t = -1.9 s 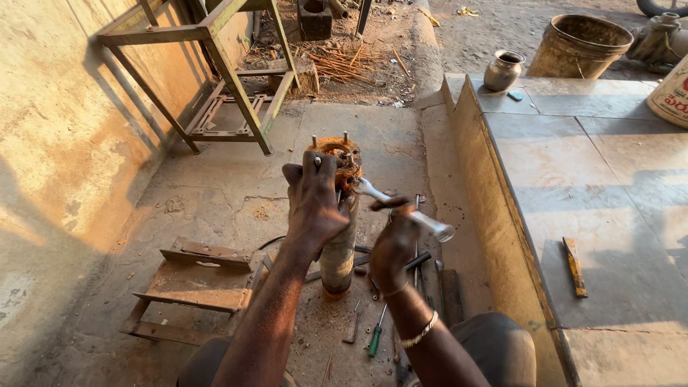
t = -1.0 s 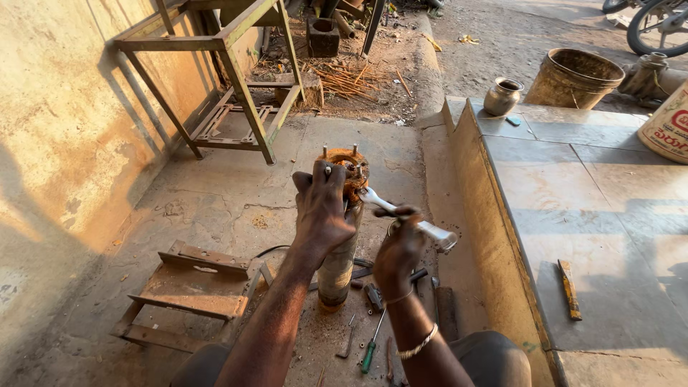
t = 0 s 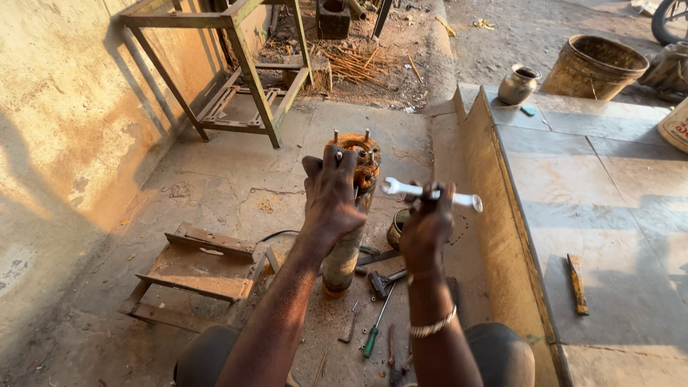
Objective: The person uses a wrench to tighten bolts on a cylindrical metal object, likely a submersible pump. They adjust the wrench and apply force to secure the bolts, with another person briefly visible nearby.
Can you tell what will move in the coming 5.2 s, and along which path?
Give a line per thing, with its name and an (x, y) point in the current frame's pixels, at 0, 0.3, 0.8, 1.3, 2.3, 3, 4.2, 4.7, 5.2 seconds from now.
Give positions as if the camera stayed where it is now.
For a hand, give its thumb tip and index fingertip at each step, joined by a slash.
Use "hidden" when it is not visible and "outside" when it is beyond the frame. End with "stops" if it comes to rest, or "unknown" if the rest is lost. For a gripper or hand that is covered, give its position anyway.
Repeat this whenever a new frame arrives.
silver combination wrench: (432, 195) (424, 210) (411, 212) (414, 210) (413, 209) (407, 211) (414, 177) (420, 181) (418, 198)
left hand: (357, 212)/(354, 159) (368, 199)/(356, 157) (371, 199)/(357, 155) (370, 199)/(360, 154) (366, 202)/(355, 156) (361, 208)/(354, 157) (369, 209)/(354, 146) stops
right hand: (448, 192)/(425, 193) (433, 198)/(410, 196) (420, 210)/(407, 201) (428, 205)/(405, 203) (441, 195)/(414, 195) (429, 215)/(405, 211) (427, 168)/(415, 167) (432, 174)/(414, 179) (439, 185)/(418, 189)

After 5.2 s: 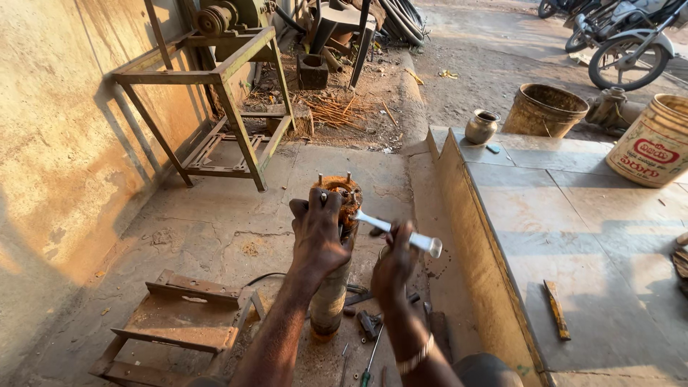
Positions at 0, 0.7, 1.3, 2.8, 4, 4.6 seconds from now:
silver combination wrench: (397, 230) (406, 221) (438, 278) (386, 232) (376, 205) (382, 217)
left hand: (352, 239)/(338, 199) (344, 252)/(335, 196) (336, 228)/(323, 183) (342, 226)/(323, 208) (334, 231)/(318, 204) (332, 232)/(318, 200)
right hand: (415, 216)/(395, 222) (422, 214)/(406, 219) (460, 274)/(443, 273) (406, 224)/(387, 229) (391, 196)/(372, 203) (394, 210)/(373, 212)

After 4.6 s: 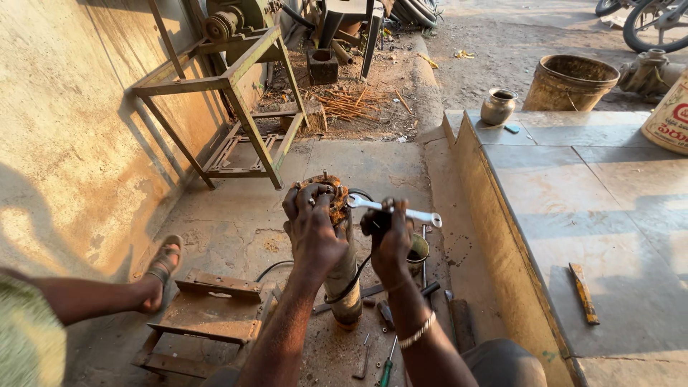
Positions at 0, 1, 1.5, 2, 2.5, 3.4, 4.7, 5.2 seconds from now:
silver combination wrench: (394, 210) (409, 238) (379, 190) (394, 189) (388, 192) (389, 196) (400, 225) (399, 226)
right hand: (406, 203)/(385, 205) (423, 210)/(398, 217) (346, 207)/(349, 201) (385, 197)/(376, 202) (394, 183)/(381, 189) (395, 185)/(382, 190) (400, 218)/(381, 212) (398, 215)/(378, 215)

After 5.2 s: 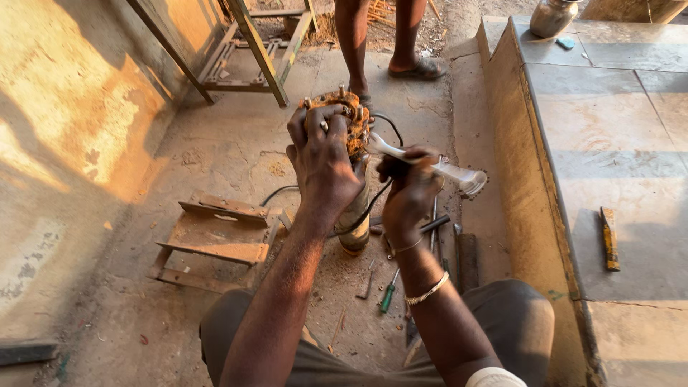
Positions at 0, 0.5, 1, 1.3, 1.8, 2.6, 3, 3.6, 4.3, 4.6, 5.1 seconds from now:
silver combination wrench: (426, 163) (396, 174) (408, 169) (417, 114) (411, 117) (429, 131) (435, 162) (419, 120) (407, 169) (429, 121) (420, 156)
right hand: (427, 151)/(401, 149) (419, 163)/(394, 158) (421, 163)/(400, 161) (427, 104)/(409, 111) (430, 102)/(406, 112) (447, 122)/(419, 122) (457, 152)/(427, 147) (441, 109)/(414, 119) (417, 162)/(399, 167) (449, 107)/(425, 118) (427, 152)/(411, 144)

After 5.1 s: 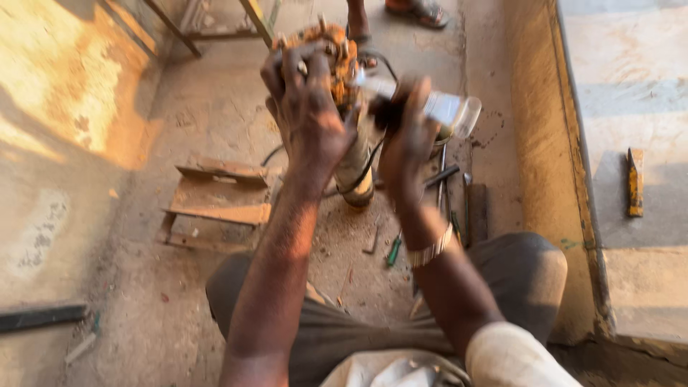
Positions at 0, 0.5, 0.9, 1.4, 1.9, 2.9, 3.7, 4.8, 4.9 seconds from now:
silver combination wrench: (414, 98) (416, 61) (414, 55) (427, 48) (416, 69) (414, 50) (412, 59) (387, 123) (399, 111)
left hand: (354, 90)/(326, 57) (350, 99)/(326, 52) (353, 102)/(328, 54) (357, 106)/(326, 57) (358, 103)/(329, 60) (358, 104)/(325, 54) (355, 102)/(321, 56) (341, 95)/(326, 61) (353, 95)/(324, 63)
right hand: (422, 93)/(403, 85) (434, 50)/(402, 62) (439, 36)/(410, 55) (449, 29)/(421, 48) (432, 62)/(405, 72) (440, 28)/(410, 47) (427, 43)/(399, 63) (405, 124)/(383, 113) (428, 123)/(403, 116)

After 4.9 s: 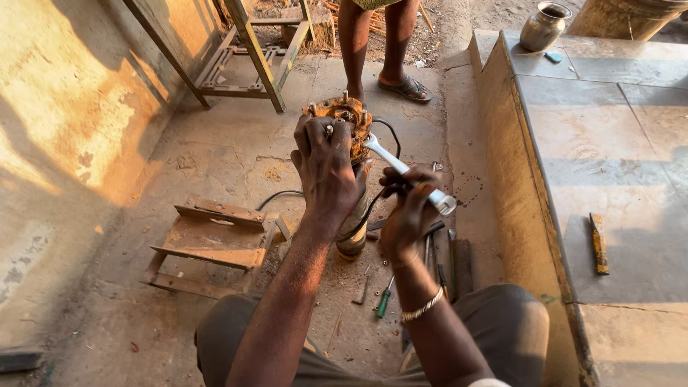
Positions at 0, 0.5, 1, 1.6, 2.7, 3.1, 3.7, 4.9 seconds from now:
silver combination wrench: (407, 173) (428, 141) (423, 140) (413, 122) (443, 153) (412, 135) (413, 132) (418, 143)
rusty cylindrical submersible pump: (346, 183) (348, 183) (348, 184) (349, 185) (360, 182) (354, 182) (355, 181) (347, 178)
right hand: (432, 184)/(410, 177) (457, 133)/(439, 137) (427, 135)/(400, 142) (413, 110)/(394, 124) (453, 149)/(426, 146) (421, 126)/(397, 133) (424, 122)/(411, 128) (424, 139)/(403, 142)

